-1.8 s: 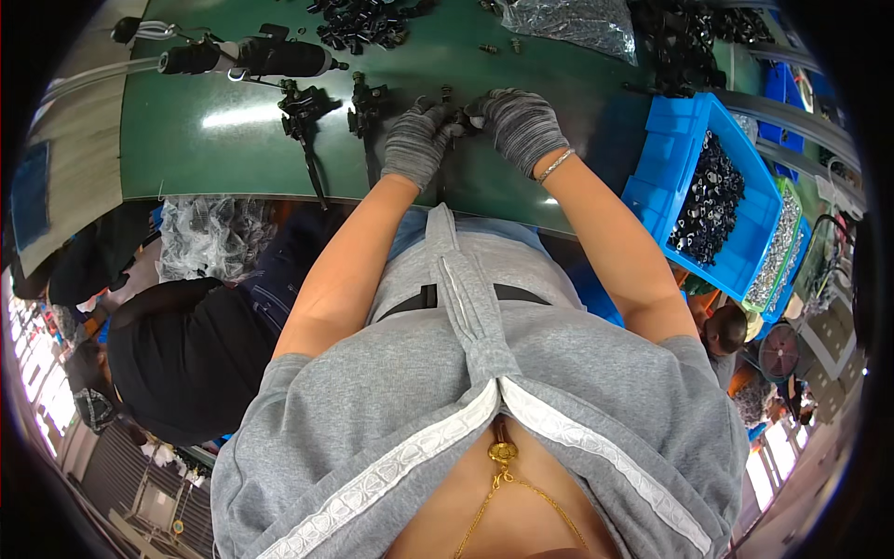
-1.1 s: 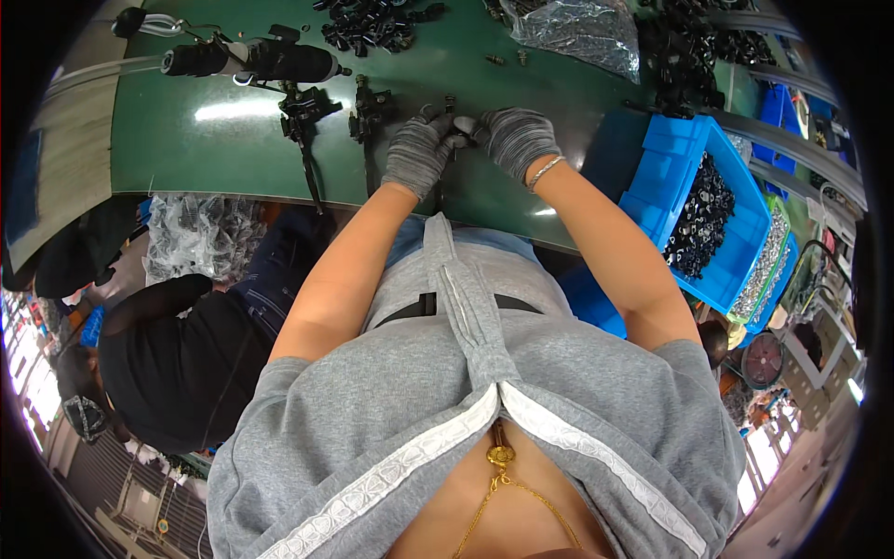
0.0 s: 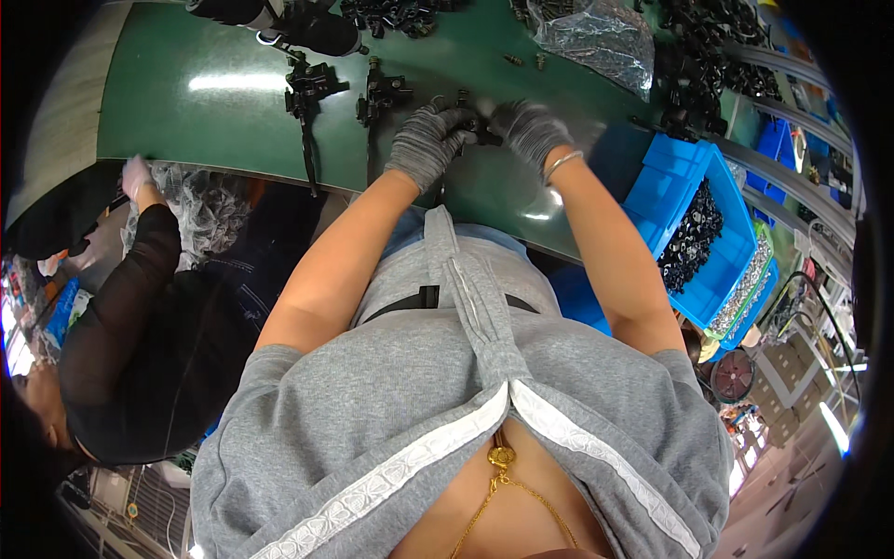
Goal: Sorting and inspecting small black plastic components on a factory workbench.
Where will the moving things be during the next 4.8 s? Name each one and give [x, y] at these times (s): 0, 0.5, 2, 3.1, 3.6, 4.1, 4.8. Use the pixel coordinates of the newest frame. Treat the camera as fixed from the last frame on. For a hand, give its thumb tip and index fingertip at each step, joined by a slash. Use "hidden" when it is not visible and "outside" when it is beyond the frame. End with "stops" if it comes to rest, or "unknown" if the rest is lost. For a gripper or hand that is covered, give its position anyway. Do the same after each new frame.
left hand: [469, 140]/[467, 115] [471, 144]/[470, 120] [471, 139]/[467, 115] [468, 133]/[461, 112] [468, 129]/[466, 121] [466, 127]/[461, 110] [438, 151]/[438, 111]
right hand: [486, 106]/[499, 107] [530, 27]/[538, 17] [473, 95]/[471, 81] [469, 125]/[475, 104] [466, 119]/[478, 116] [470, 127]/[474, 119] [459, 136]/[474, 104]

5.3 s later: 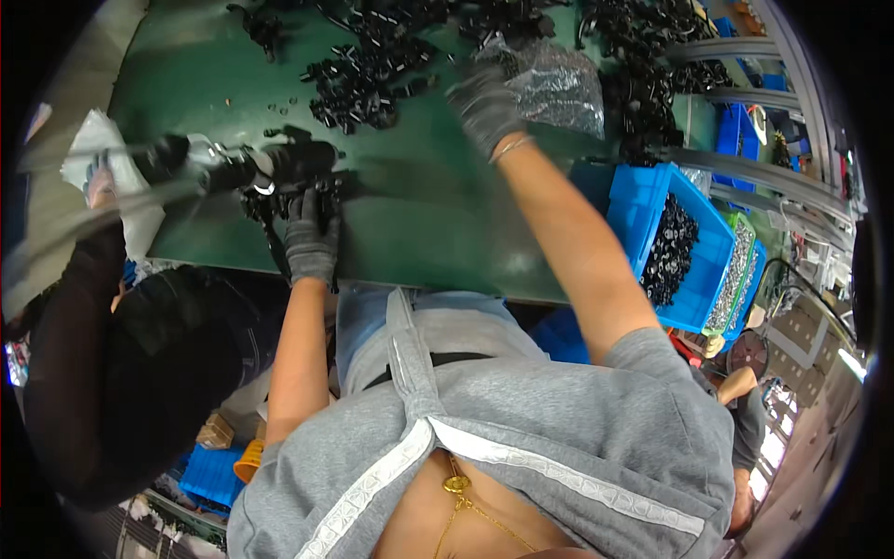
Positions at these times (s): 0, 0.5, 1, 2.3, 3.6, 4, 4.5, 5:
black brake lever assembly: hidden hidden hidden [414, 201] [392, 188] [378, 182] [412, 198] [404, 191]
black brake lever assembly: hidden hidden hidden [520, 254] [547, 275] [589, 233] [586, 226] [583, 218]
black brake lever assembly: hidden hidden hidden [537, 216] [558, 232] [566, 205] stops
left hand: [335, 214]/[315, 182] [347, 252]/[332, 225] [396, 229]/[390, 205] [449, 201]/[477, 192] [392, 190]/[406, 182] [379, 195]/[364, 187] [396, 199]/[407, 209] [408, 212]/[390, 174]
right hand: [466, 98]/[459, 86] outside outside [455, 288]/[443, 279] [474, 282]/[446, 283] [532, 249]/[513, 230] [463, 84]/[459, 68] [446, 187]/[445, 174]

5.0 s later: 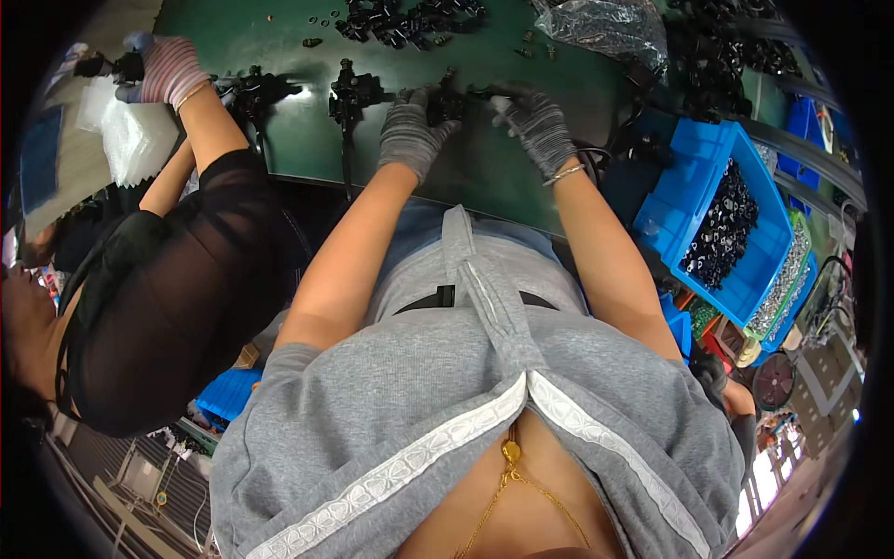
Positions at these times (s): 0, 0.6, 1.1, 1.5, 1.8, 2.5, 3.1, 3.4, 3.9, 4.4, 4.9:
black brake lever assembly: [447, 106] [453, 104] [468, 111] [465, 112] [457, 113] stops
left hand: [450, 128]/[434, 87] [464, 113]/[460, 87] [470, 122]/[467, 101] [468, 126]/[464, 105] [461, 127]/[455, 107] [459, 125]/[450, 106] [461, 125]/[456, 105] [459, 123]/[455, 105] [462, 125]/[457, 103] [456, 126]/[454, 107] [457, 125]/[450, 106]
right hand: [492, 103]/[493, 92] [476, 89]/[475, 100] outside outside [565, 68]/[570, 58] [542, 106]/[544, 92] [470, 111]/[469, 99] [483, 114]/[474, 102] [473, 108]/[483, 102] [464, 110]/[483, 103] [496, 90]/[505, 92]

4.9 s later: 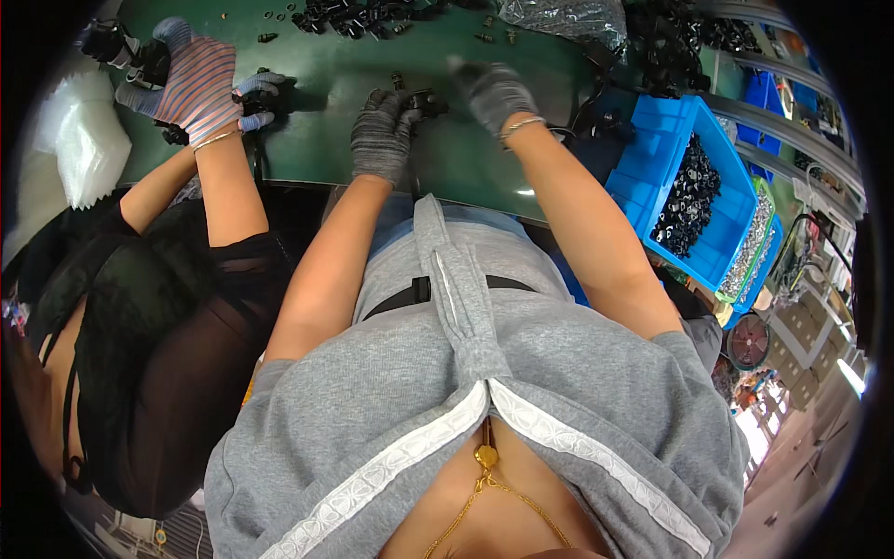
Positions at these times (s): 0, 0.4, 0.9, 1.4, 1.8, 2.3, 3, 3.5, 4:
black brake lever assembly: [412, 108] [412, 108] [413, 107] [411, 106] [414, 105] [408, 106] [406, 108] [407, 109] [380, 119]
left hand: [414, 114]/[407, 95] [414, 115]/[404, 96] [416, 114]/[413, 94] [413, 109]/[410, 90] [418, 106]/[410, 90] [414, 109]/[408, 91] [410, 109]/[408, 96] [413, 110]/[402, 95] [384, 116]/[381, 102]
right hand: [453, 76]/[462, 78] [486, 85]/[495, 84] [422, 93]/[426, 77] [412, 106]/[409, 92] [412, 107]/[411, 92] [418, 105]/[413, 92] [427, 110]/[421, 99] [425, 103]/[423, 97] [408, 115]/[407, 111]

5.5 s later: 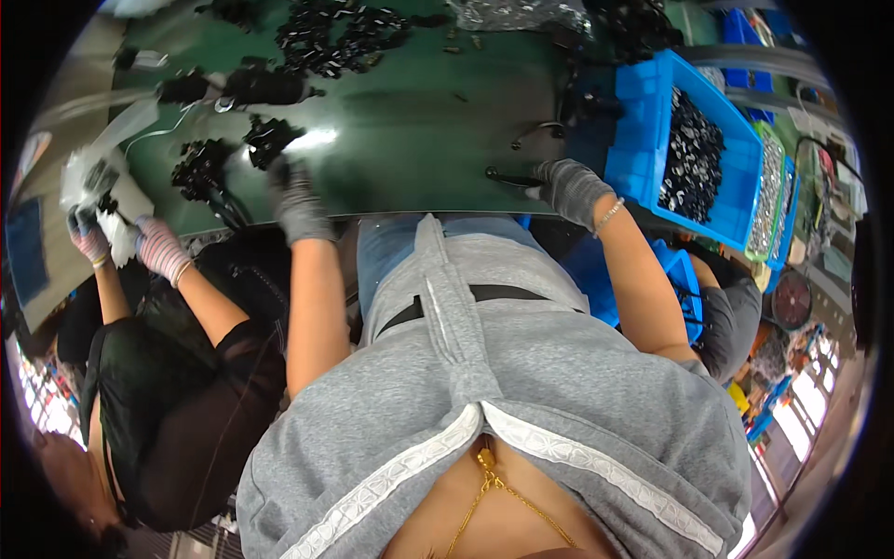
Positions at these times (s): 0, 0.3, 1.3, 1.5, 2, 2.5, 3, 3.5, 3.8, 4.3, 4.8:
black brake lever assembly: [538, 179] [393, 142] [359, 137] [358, 134] [368, 133] [372, 133] [377, 135] stops
left hand: [300, 161]/[287, 157] [385, 128]/[425, 127] [384, 149]/[359, 141] [386, 144]/[365, 119] [383, 140]/[374, 122] [388, 136]/[378, 119] [400, 141]/[390, 123] stops
right hand: [535, 199]/[536, 187] [421, 197]/[412, 183] [395, 112]/[387, 110] [381, 122]/[375, 115] [459, 90]/[462, 84] [457, 100]/[463, 90] [407, 124]/[397, 116] [411, 125]/[414, 116] [417, 130]/[417, 120] [398, 115]/[420, 110] [402, 132]/[414, 129]

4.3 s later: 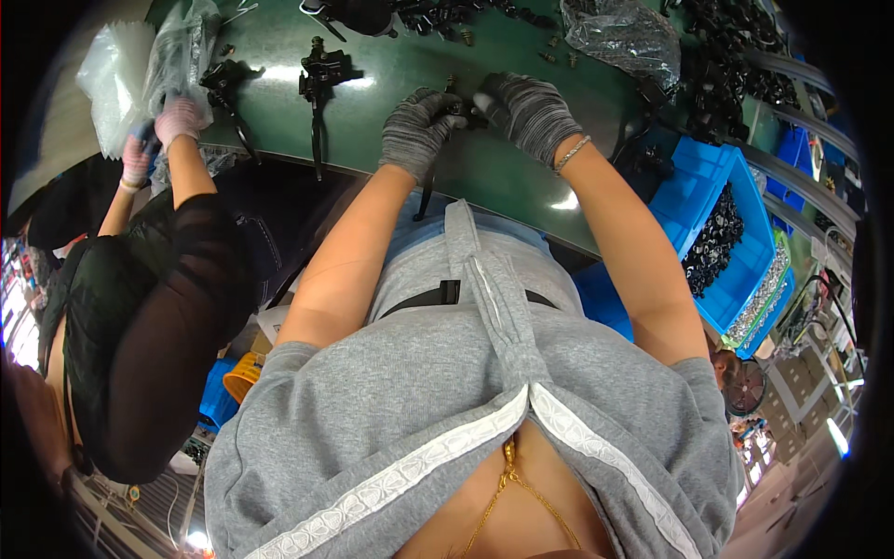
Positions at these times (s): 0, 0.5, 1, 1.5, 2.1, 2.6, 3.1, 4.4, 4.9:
right hand: [475, 97]/[495, 101] [467, 114]/[478, 115] [572, 5]/[579, 6] [582, 16]/[585, 13] [525, 92]/[530, 87] [459, 118]/[452, 102] [462, 113]/[458, 100] [442, 115]/[446, 102] [496, 101]/[493, 100]

